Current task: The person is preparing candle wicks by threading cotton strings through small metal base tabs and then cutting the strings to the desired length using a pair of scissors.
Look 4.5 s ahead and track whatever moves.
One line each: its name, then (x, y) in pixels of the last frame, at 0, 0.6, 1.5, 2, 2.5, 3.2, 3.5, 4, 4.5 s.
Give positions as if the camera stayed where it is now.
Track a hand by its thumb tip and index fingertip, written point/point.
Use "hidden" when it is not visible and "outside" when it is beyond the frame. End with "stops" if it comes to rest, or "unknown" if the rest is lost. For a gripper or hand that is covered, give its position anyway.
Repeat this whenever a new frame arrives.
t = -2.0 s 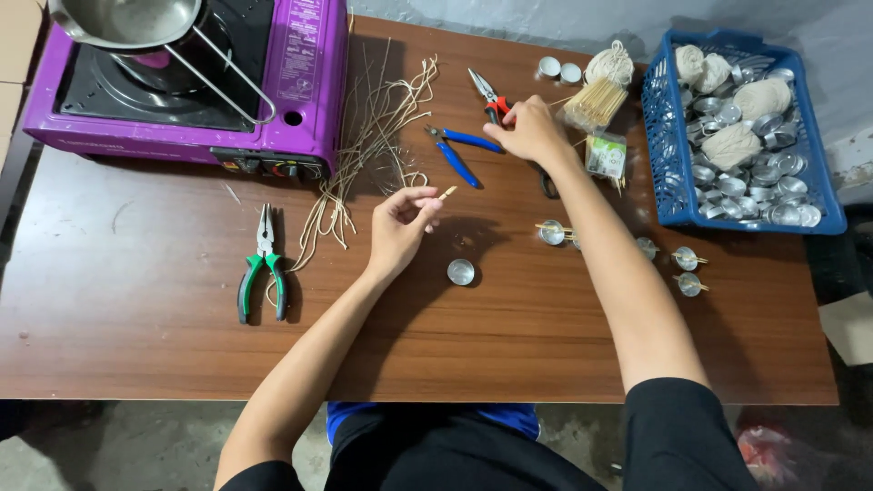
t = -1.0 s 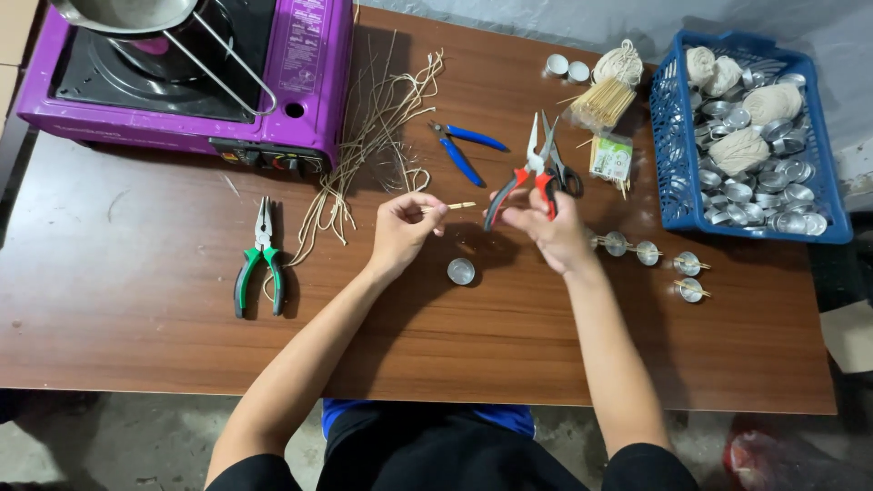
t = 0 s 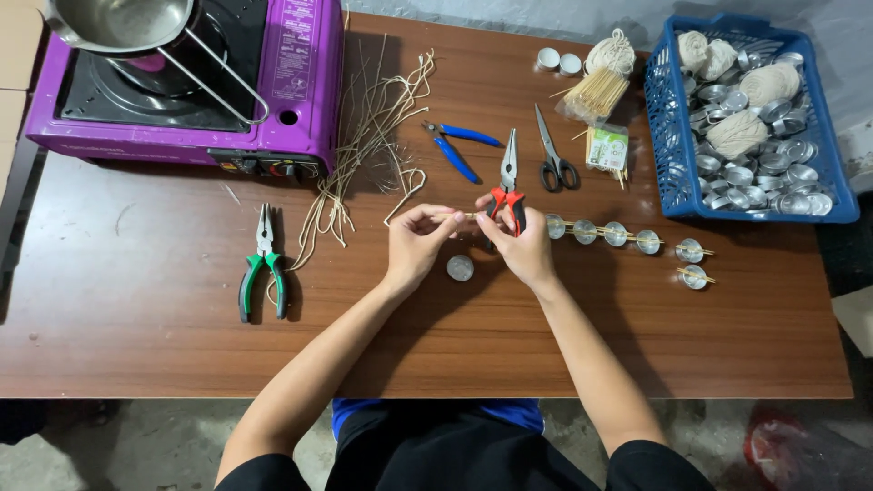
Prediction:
red-handled needle-nose pliers: (509, 195) (485, 211) (471, 220) stops
small wooden stick: (467, 215) (444, 190) (442, 191) (445, 188) stops
left hand: (462, 215)/(454, 209) (435, 192)/(436, 192) (440, 192)/(440, 192) (439, 191)/(440, 191) (438, 189)/(440, 190) (443, 189)/(441, 191) stops
right hand: (475, 216)/(511, 235) (481, 221)/(491, 227) (461, 228)/(477, 246) (463, 227)/(477, 244) (461, 227)/(473, 240) (461, 226)/(475, 242) stops

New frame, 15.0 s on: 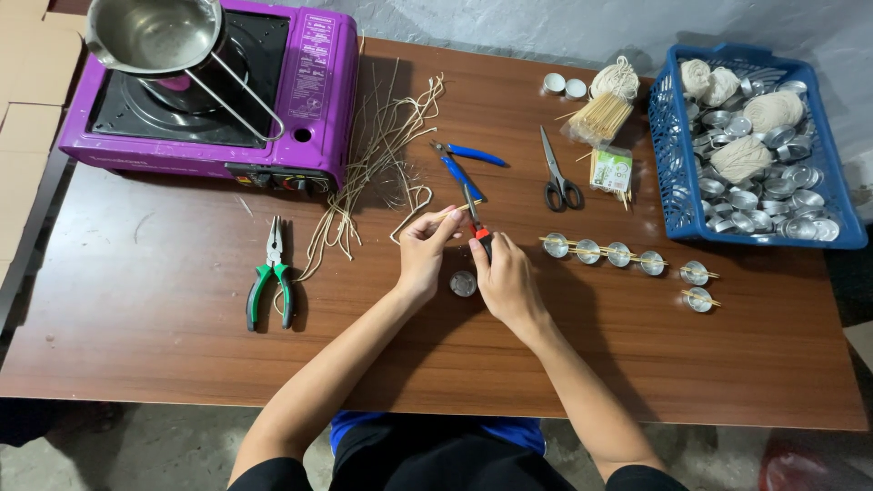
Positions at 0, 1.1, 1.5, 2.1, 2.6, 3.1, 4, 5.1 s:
red-handled needle-nose pliers: (480, 230) (478, 232) (478, 232) (476, 232) (477, 232) (476, 232) (480, 231) (505, 112)
left hand: (460, 213)/(457, 205) (457, 211)/(455, 205) (453, 208)/(453, 205) (449, 207)/(448, 202) (448, 208)/(449, 203) (447, 208)/(449, 203) (447, 207)/(447, 202) (448, 227)/(433, 186)
right hand: (470, 238)/(482, 249) (471, 239)/(483, 245) (468, 244)/(484, 252) (467, 245)/(483, 249) (468, 244)/(484, 250) (468, 245)/(484, 251) (474, 237)/(490, 233) (498, 130)/(520, 120)

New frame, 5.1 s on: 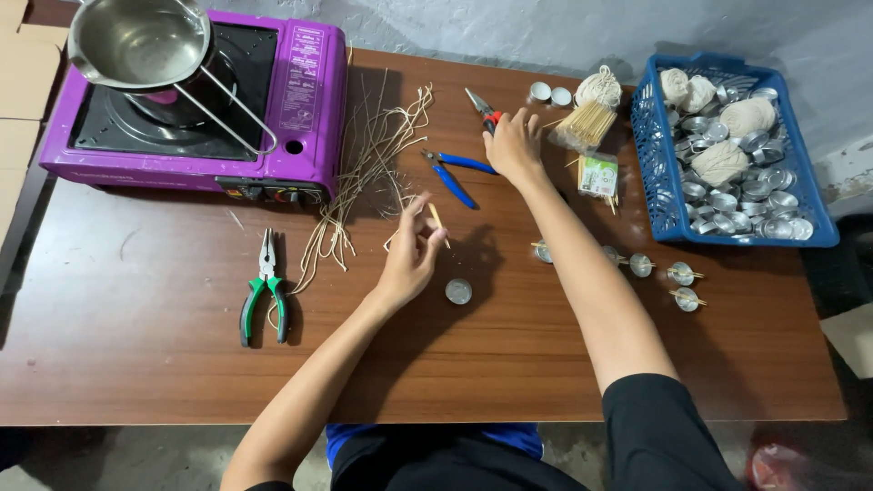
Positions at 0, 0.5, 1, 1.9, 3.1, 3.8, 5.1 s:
small wooden stick: (438, 222) (440, 236) (438, 255) stops
black-handled scissors: (546, 184) (546, 184) (546, 184) (546, 184) (546, 184) (548, 185) (461, 269)
left hand: (441, 234)/(425, 194) (438, 250)/(437, 240) (388, 247)/(379, 234) (403, 233)/(398, 221) (420, 229)/(419, 214) (419, 216)/(419, 210) (414, 213)/(412, 206)
right hand: (485, 137)/(507, 127) (487, 190)/(496, 189) (500, 219)/(504, 211) (398, 264)/(399, 236) (419, 218)/(421, 210) (553, 206)/(573, 199) (469, 270)/(447, 284)

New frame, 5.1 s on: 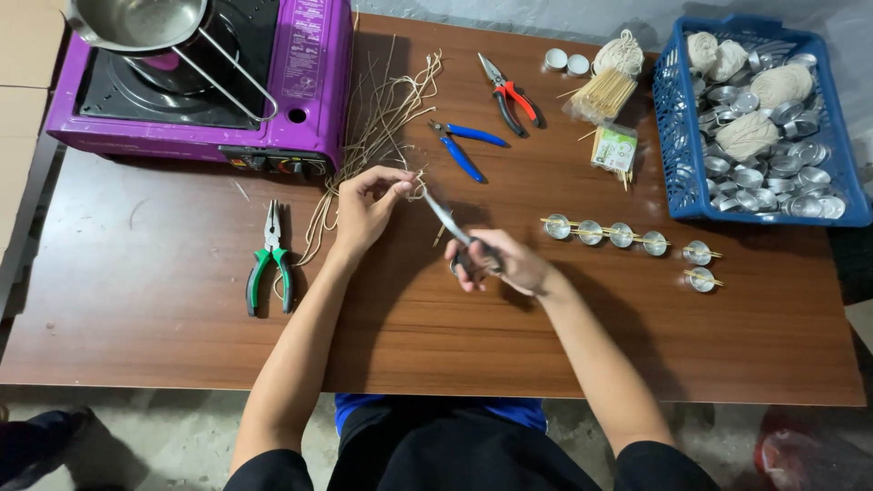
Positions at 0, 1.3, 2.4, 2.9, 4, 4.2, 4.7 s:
black-handled scissors: (460, 235) (444, 229) (443, 234) (441, 232) (531, 154) stops
length of cotton wick string: (397, 147) (407, 146) (405, 151) (405, 150) (374, 140) stops
left hand: (418, 183)/(416, 175) (418, 189)/(415, 186) (428, 190)/(425, 183) (424, 185)/(422, 179) (361, 185)/(360, 179) (368, 183)/(366, 180) (341, 194)/(329, 185)
right hand: (472, 241)/(451, 256) (437, 253)/(440, 249) (441, 248)/(444, 253) (438, 244)/(442, 248) (536, 176)/(543, 162) stops

